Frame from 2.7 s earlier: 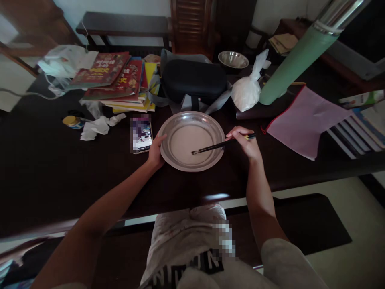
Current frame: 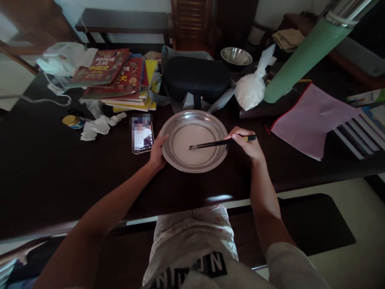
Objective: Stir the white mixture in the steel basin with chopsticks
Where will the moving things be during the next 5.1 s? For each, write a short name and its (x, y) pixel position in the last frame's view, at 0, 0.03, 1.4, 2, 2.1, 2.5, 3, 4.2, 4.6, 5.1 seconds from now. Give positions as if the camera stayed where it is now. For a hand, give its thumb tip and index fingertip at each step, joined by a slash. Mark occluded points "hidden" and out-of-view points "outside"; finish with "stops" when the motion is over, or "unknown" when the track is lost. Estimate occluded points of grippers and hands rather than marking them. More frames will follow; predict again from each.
pair of black chopsticks: (223, 142) (223, 141) (229, 143) (229, 139) (231, 143) (228, 144) (224, 140) (231, 140) (230, 143) (223, 140)

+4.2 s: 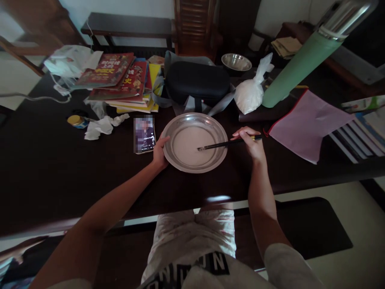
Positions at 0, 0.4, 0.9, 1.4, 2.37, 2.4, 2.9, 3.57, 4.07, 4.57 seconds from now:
pair of black chopsticks: (230, 143) (229, 145) (222, 142) (230, 142) (226, 140) (228, 139) (231, 143) (235, 143) (230, 150) (226, 138)
right hand: (235, 133)/(231, 138) (235, 135)/(230, 139) (232, 136)/(228, 140) (236, 133)/(231, 138) (234, 134)/(230, 139) (236, 133)/(232, 138) (236, 133)/(232, 140) (240, 135)/(234, 143) (239, 140)/(234, 147) (236, 132)/(231, 138)

